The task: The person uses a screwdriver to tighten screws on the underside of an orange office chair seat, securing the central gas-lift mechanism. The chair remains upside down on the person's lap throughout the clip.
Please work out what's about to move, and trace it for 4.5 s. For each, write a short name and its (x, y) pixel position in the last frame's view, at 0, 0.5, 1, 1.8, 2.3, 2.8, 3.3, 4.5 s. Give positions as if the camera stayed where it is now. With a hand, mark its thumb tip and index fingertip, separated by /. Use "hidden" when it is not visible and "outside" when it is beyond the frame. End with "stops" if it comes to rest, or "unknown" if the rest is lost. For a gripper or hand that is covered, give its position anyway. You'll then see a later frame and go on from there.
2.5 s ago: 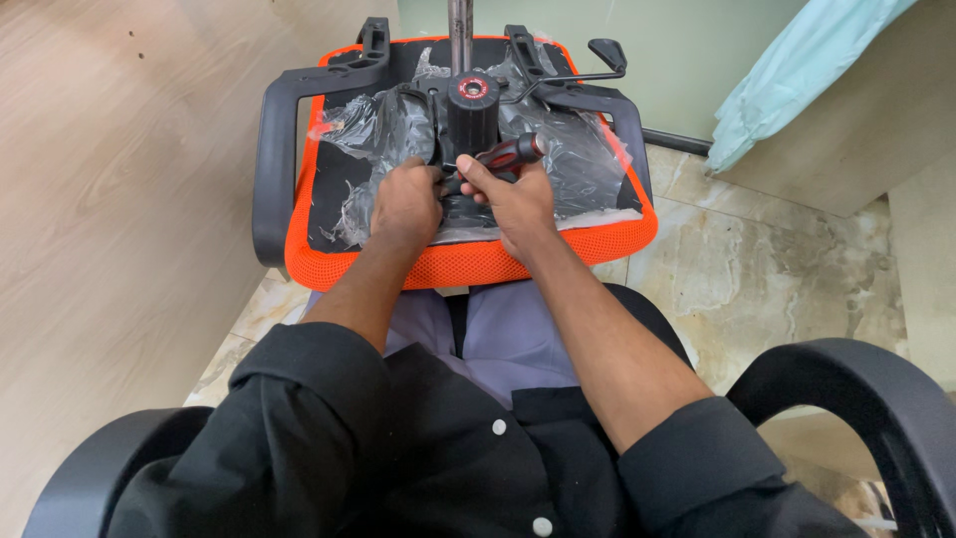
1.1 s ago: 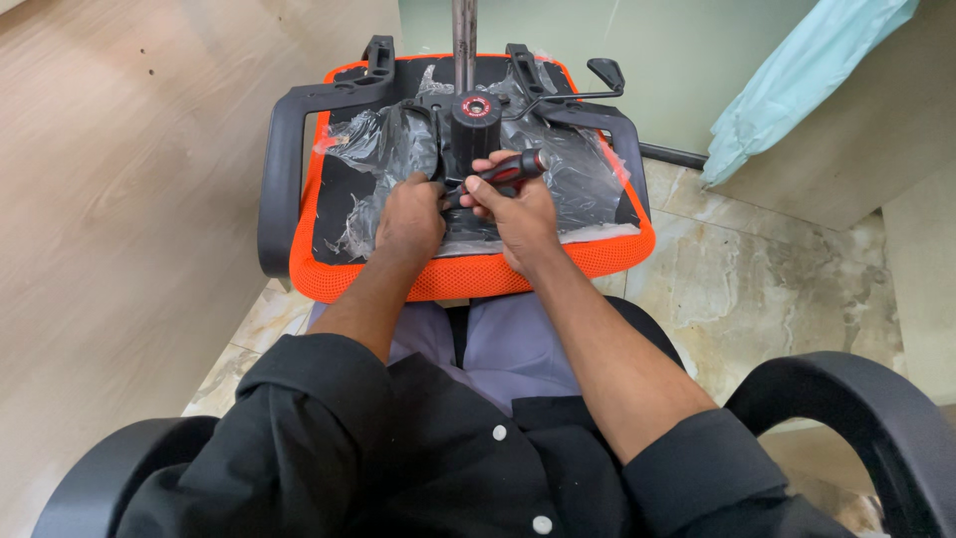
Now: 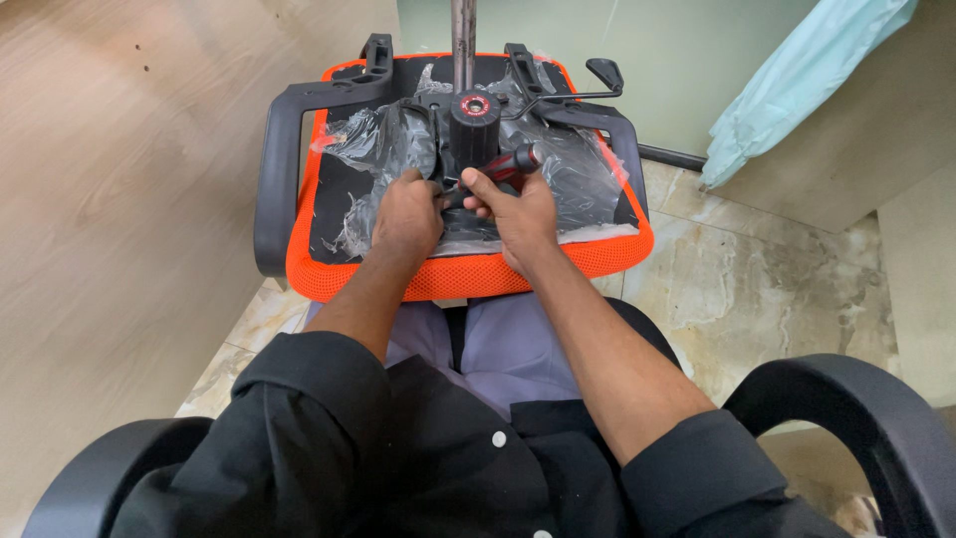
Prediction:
right hand: (472, 176)/(488, 164) (471, 179)/(485, 163) (475, 184)/(485, 158) (457, 183)/(475, 174) (457, 180)/(481, 177) (462, 177)/(482, 154) (463, 168)/(478, 139) (454, 175)/(467, 156)

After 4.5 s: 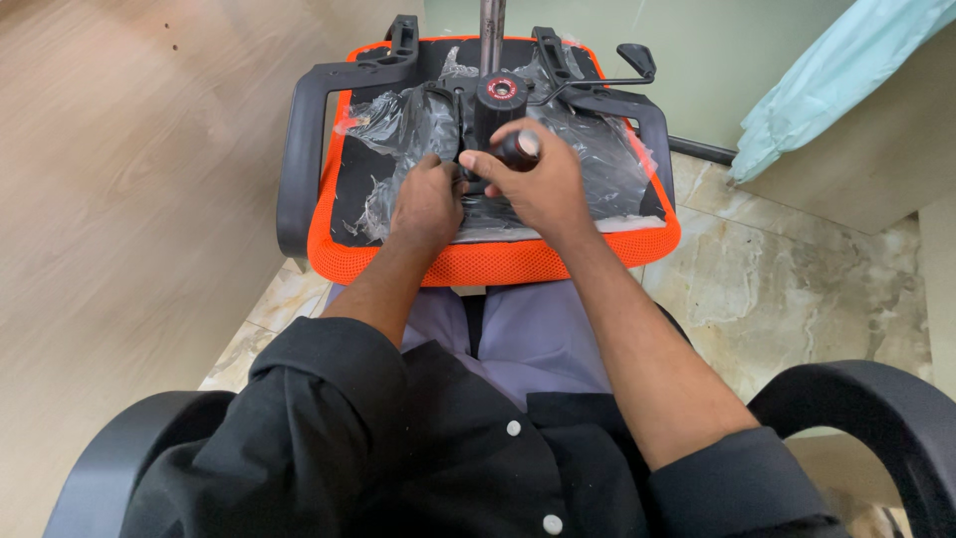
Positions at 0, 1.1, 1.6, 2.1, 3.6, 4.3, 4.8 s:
right hand: (476, 162)/(490, 142) (493, 152)/(509, 131) (501, 160)/(518, 134) (511, 149)/(525, 104) (505, 174)/(517, 143) (507, 163)/(517, 138) (486, 164)/(509, 146)

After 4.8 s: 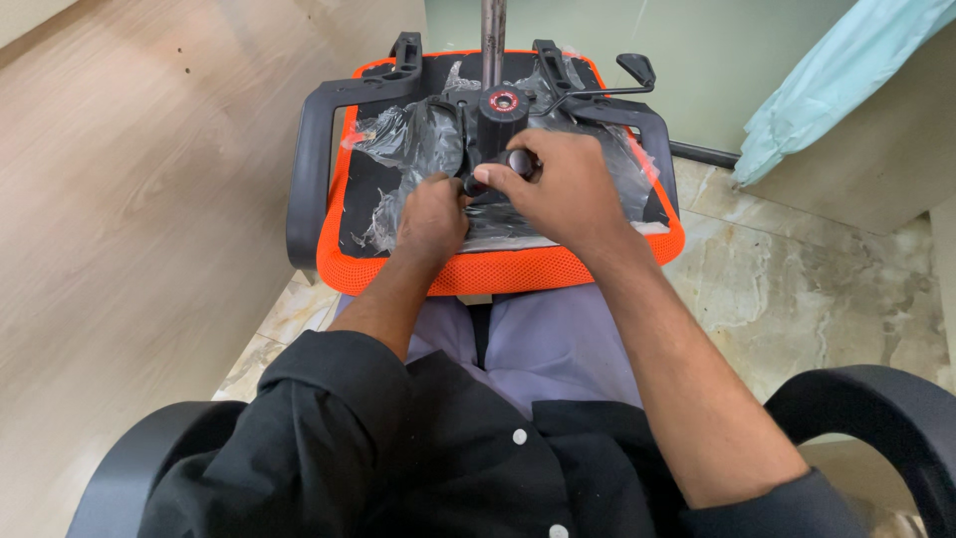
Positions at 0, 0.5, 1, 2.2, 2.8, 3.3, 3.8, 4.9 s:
right hand: (489, 175)/(511, 157) (496, 181)/(495, 141) (487, 177)/(494, 147) (496, 174)/(501, 143) (499, 155)/(522, 147) (488, 170)/(520, 164) (497, 182)/(517, 159) (511, 172)/(505, 136)

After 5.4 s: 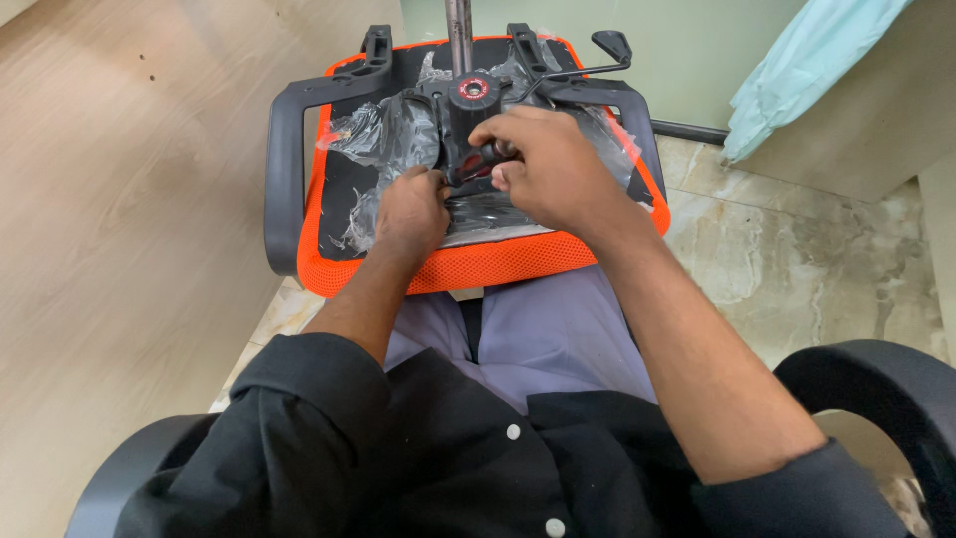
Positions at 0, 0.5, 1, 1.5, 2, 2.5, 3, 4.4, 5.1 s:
red and black screwdriver: (476, 161) (473, 162) (460, 173) (465, 179) (468, 174) (465, 181) (446, 182) hidden (441, 169)
right hand: (486, 169)/(482, 131) (483, 167)/(483, 138) (482, 185)/(466, 163) (481, 193)/(475, 165) (477, 188)/(481, 166) (472, 203)/(474, 175) (454, 177)/(478, 167) (416, 173)/(429, 147) (444, 174)/(442, 142)

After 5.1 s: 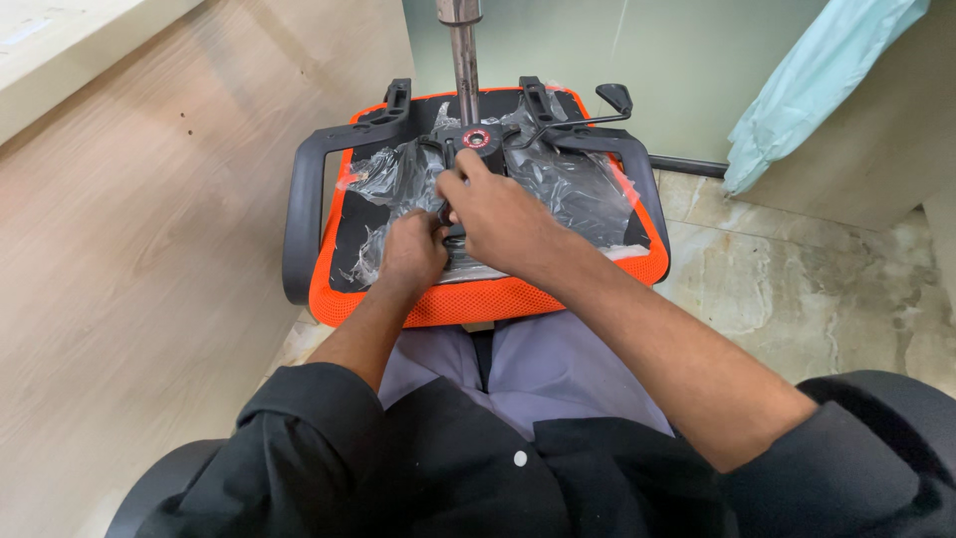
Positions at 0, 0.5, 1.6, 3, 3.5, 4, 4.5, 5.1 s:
red and black screwdriver: (448, 211) (454, 212) (448, 217) (449, 214) (469, 215) (466, 217) (470, 217) (455, 222)
right hand: (450, 215)/(449, 187) (454, 216)/(463, 194) (449, 208)/(477, 194) (444, 222)/(467, 201) (444, 226)/(480, 215) (447, 228)/(480, 222) (457, 236)/(484, 220) (450, 217)/(483, 212)

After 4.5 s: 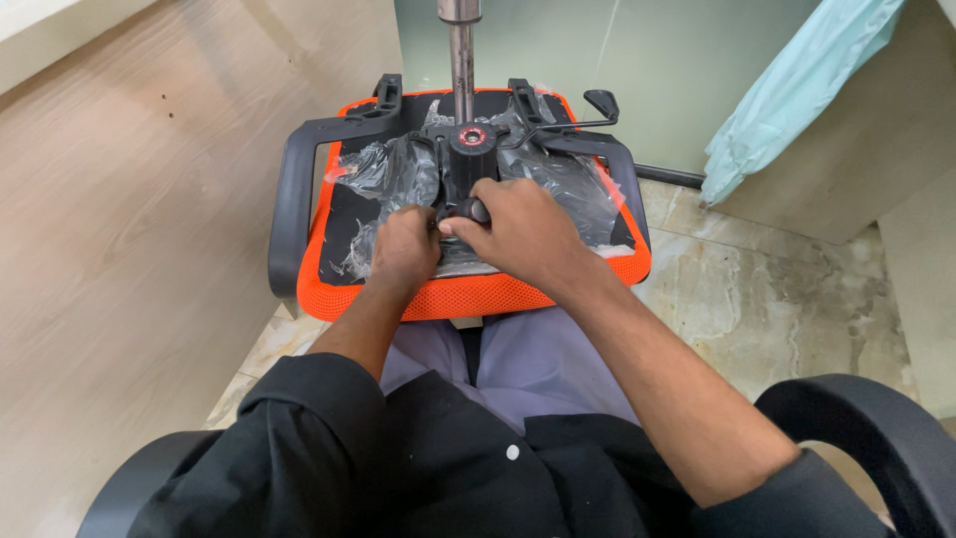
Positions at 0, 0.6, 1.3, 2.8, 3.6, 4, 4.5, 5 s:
red and black screwdriver: (468, 212) (452, 217) (441, 210) (600, 204) (574, 188) (584, 173) (615, 177) (724, 1)
left hand: (436, 230)/(437, 222) (438, 230)/(437, 221) (436, 223)/(435, 219) (530, 235)/(537, 210) (541, 222)/(531, 221) (539, 225)/(537, 217) (537, 234)/(528, 201) (529, 236)/(531, 212)
right hand: (455, 230)/(481, 216) (448, 211)/(480, 208) (436, 222)/(436, 184) (577, 198)/(597, 185) (553, 196)/(578, 184) (560, 183)/(592, 158) (619, 179)/(618, 154) outside

